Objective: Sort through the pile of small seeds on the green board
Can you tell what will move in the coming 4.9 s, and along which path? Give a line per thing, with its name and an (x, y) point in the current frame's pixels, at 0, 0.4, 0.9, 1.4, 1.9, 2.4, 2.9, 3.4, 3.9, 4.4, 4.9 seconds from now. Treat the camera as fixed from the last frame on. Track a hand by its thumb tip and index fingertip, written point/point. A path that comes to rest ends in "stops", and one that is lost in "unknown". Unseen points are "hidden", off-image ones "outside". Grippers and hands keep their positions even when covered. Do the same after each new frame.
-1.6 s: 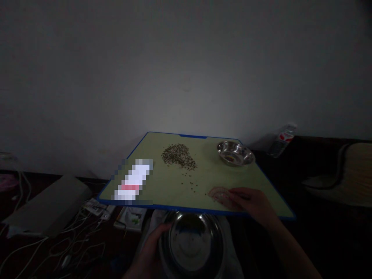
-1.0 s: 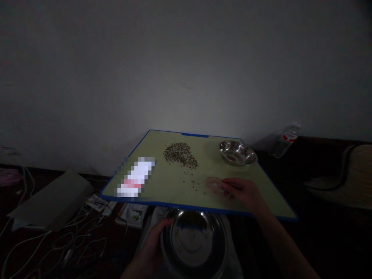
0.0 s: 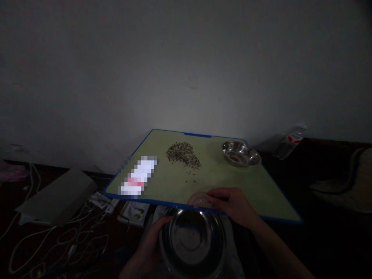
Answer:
clear pink plastic protractor: (202, 201) (206, 178) (198, 175) (192, 189) (194, 190) (194, 165) (192, 169) stops
stainless steel bowl: (192, 240) (188, 238) (184, 237) (185, 237) (186, 237) stops
right hand: (211, 199)/(206, 199) (213, 175)/(210, 174) (203, 172)/(201, 171) (198, 186)/(195, 186) (201, 187)/(198, 186) (198, 164)/(198, 163) (196, 166)/(196, 165) stops

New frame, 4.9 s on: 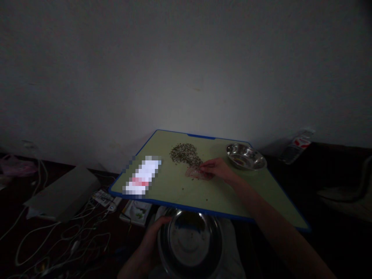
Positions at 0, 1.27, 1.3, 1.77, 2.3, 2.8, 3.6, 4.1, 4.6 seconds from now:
clear pink plastic protractor: (197, 172) (210, 177) (210, 177) (210, 178) (209, 178) (209, 178) (233, 203) (218, 203) (203, 182)
stainless steel bowl: (191, 241) (199, 244) (199, 244) (199, 244) (199, 244) (199, 245) (200, 245) (199, 246) (188, 241)
left hand: (174, 218)/(180, 224) (178, 222)/(185, 228) (178, 222)/(185, 228) (178, 222)/(186, 227) (179, 221)/(187, 228) (179, 222)/(187, 226) (179, 222)/(185, 228) (179, 221)/(184, 226) (171, 218)/(176, 223)
right hand: (201, 169)/(199, 169) (216, 174)/(213, 174) (216, 174)/(213, 174) (215, 175)/(212, 174) (214, 175)/(211, 175) (214, 175)/(211, 174) (246, 207)/(242, 202) (231, 212)/(225, 205) (213, 188)/(210, 183)

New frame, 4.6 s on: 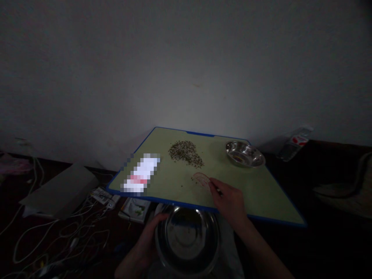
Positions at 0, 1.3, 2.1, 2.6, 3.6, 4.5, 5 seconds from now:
clear pink plastic protractor: (202, 180) (190, 187) (188, 201) (195, 192) (186, 155) (189, 158) (192, 140)
stainless steel bowl: (187, 237) (181, 233) (181, 233) (182, 234) stops
left hand: (170, 215)/(175, 220) (165, 211)/(168, 216) (166, 211)/(169, 216) (165, 212)/(168, 216) (168, 215)/(173, 218) (167, 216)/(171, 212) (166, 214)/(170, 214)
right hand: (212, 185)/(209, 181) (200, 190)/(194, 186) (199, 201)/(192, 198) (206, 195)/(200, 191) (187, 152)/(186, 152) (194, 156)/(193, 155) (197, 141)/(196, 140)

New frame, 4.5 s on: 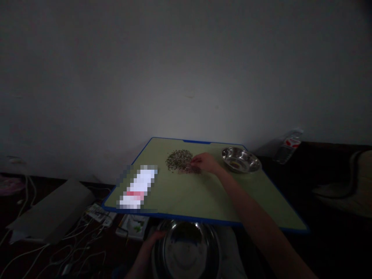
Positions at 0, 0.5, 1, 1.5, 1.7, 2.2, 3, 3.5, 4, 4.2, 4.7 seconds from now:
clear pink plastic protractor: (187, 167) (189, 149) (191, 150) (184, 158) (184, 160) (182, 162) (181, 165) (180, 166) stops
stainless steel bowl: (186, 251) (185, 252) (184, 252) (184, 251) (184, 251) (184, 250) (179, 249) (177, 249) (174, 248) stops
left hand: (166, 232)/(171, 227) (166, 230)/(170, 229) (164, 232)/(168, 232) (165, 231)/(170, 230) (164, 230)/(171, 229) (164, 231)/(169, 231) (162, 229)/(166, 232) (159, 227)/(164, 230) (156, 227)/(161, 229) stops
right hand: (192, 165)/(190, 164) (194, 149)/(193, 148) (196, 150)/(195, 147) (187, 159)/(184, 156) (186, 160)/(184, 158) (186, 160)/(184, 158) (185, 162)/(182, 160) (184, 164)/(181, 162) (184, 164)/(181, 162) (183, 165)/(180, 163) (183, 166)/(179, 164)

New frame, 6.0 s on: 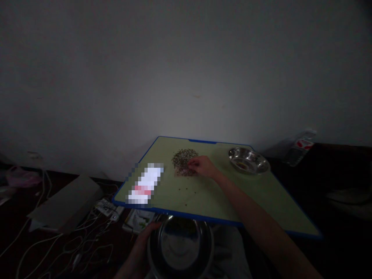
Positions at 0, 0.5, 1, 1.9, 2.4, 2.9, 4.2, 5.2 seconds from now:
right hand: (190, 167)/(187, 166) (193, 162)/(192, 161) (193, 166)/(191, 165) (195, 166)/(194, 165) (195, 169)/(194, 167) (195, 171)/(194, 169) stops

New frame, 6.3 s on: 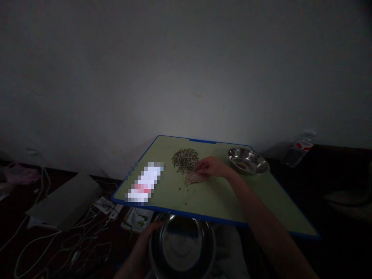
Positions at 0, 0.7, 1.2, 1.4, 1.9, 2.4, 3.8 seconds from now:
clear pink plastic protractor: (196, 177) (204, 179) (216, 192) (212, 194) (201, 192) (194, 191) (206, 187)
right hand: (200, 173)/(198, 172) (211, 177)/(209, 176) (224, 191)/(221, 189) (220, 194)/(218, 193) (207, 190)/(205, 190) (201, 189)/(197, 189) (211, 183)/(207, 182)

